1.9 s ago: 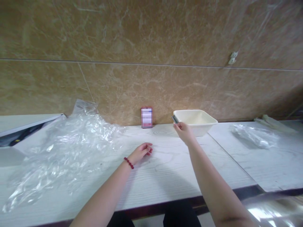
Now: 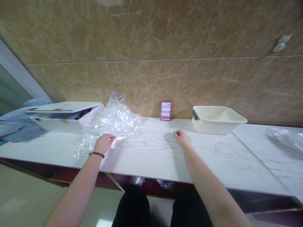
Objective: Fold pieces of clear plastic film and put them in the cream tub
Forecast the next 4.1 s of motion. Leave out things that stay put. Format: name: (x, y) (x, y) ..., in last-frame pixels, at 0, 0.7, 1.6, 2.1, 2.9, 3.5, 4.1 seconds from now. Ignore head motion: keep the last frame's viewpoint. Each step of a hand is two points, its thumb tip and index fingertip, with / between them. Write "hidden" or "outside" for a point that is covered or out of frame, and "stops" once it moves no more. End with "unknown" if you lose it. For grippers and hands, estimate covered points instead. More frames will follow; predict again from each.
clear plastic film piece: (118, 135) (143, 136) (172, 126) (167, 111) (164, 140) (167, 139) (168, 142)
left hand: (116, 137)/(114, 138) (146, 132)/(142, 135) (161, 122)/(158, 119) (157, 111)/(157, 110) (153, 135)/(152, 136) (172, 155)/(172, 144) (163, 143)/(161, 135)
right hand: (175, 132)/(175, 136) (150, 144)/(150, 134) (175, 113)/(175, 115) (178, 110)/(177, 110) (180, 154)/(174, 152) (176, 142)/(173, 137) (182, 134)/(185, 128)

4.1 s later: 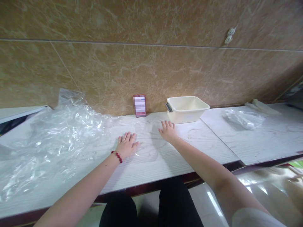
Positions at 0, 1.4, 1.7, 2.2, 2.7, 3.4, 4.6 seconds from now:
left hand: (139, 143)/(137, 134) (126, 135)/(125, 137) (128, 134)/(128, 134) (136, 134)/(133, 133) (133, 140)/(135, 137) unknown
right hand: (158, 129)/(161, 122) (140, 138)/(136, 138) (139, 138)/(136, 133) (140, 138)/(136, 133) (143, 139)/(140, 140) (149, 136)/(145, 138) (167, 126)/(167, 123)

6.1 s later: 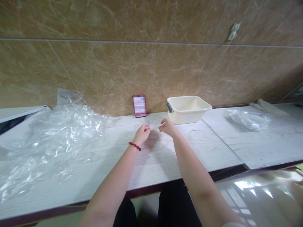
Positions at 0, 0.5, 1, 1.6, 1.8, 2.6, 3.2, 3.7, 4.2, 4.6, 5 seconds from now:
left hand: (150, 129)/(150, 126) (153, 129)/(154, 127) (150, 133)/(151, 132) (148, 134)/(151, 131) (149, 134)/(152, 131) (151, 135)/(154, 131) (149, 134)/(152, 130) (149, 135)/(150, 131) (155, 142)/(154, 135) (152, 141)/(149, 134) (138, 137)/(139, 130)
right hand: (159, 128)/(161, 124) (156, 132)/(156, 127) (160, 131)/(159, 130) (160, 138)/(158, 133) (160, 134)/(158, 130) (158, 137)/(157, 133) (158, 140)/(156, 134) (160, 141)/(157, 134) (160, 141)/(158, 134) (161, 141)/(158, 135) (167, 142)/(166, 138)

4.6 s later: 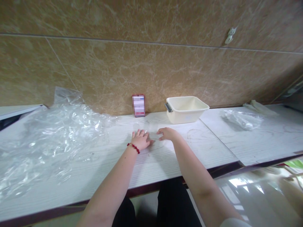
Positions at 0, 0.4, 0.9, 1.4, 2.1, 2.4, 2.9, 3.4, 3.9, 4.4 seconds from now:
clear plastic film piece: (149, 140) (146, 143) (146, 143) (145, 145) (144, 142) (145, 152) (145, 154) (145, 140) (145, 137) (143, 137)
left hand: (152, 140)/(149, 133) (138, 136)/(139, 129) (131, 165)/(133, 157) (133, 160)/(135, 161) (135, 153)/(136, 154) (139, 178)/(141, 170) (135, 170)/(136, 170) (134, 137)/(134, 137) (135, 132)/(135, 133) (132, 131)/(131, 133)
right hand: (160, 140)/(157, 134) (166, 141)/(165, 137) (162, 146)/(159, 138) (160, 149)/(156, 141) (160, 156)/(154, 140) (162, 158)/(153, 155) (164, 161)/(159, 159) (156, 136)/(157, 136) (154, 133)/(155, 132) (153, 133)/(154, 133)

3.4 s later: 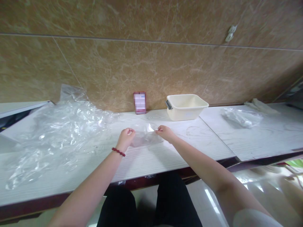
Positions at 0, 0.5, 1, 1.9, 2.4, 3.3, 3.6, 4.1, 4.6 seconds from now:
left hand: (136, 132)/(135, 132) (136, 128)/(136, 129) (133, 126)/(132, 128) (132, 130)/(129, 126) (134, 133)/(132, 130) (138, 135)/(136, 130) (147, 138)/(145, 129) (147, 139)/(145, 130) (133, 132)/(129, 128)
right hand: (156, 132)/(157, 132) (154, 129)/(155, 128) (153, 129)/(154, 129) (155, 128)/(155, 125) (155, 129)/(155, 126) (156, 130)/(155, 126) (157, 129)/(157, 126) (149, 136)/(149, 130) (151, 133)/(154, 126)

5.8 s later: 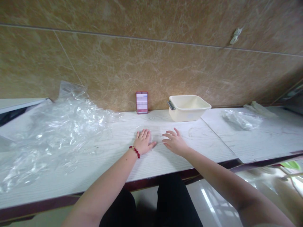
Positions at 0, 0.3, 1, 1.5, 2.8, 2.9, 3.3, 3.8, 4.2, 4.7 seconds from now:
clear plastic film piece: (150, 135) (151, 135) (148, 127) (145, 135) (148, 132) (148, 132) (147, 129) (147, 130) (148, 133) (149, 132)
left hand: (156, 142)/(150, 132) (156, 144)/(150, 132) (143, 126)/(149, 124) (142, 128)/(146, 125) (141, 131)/(143, 126) (141, 132)/(144, 127) (140, 131)/(141, 124) (141, 134)/(144, 126) stops
right hand: (165, 144)/(162, 143) (164, 142)/(161, 143) (164, 112)/(159, 115) (152, 129)/(150, 130) (155, 127)/(157, 127) unknown

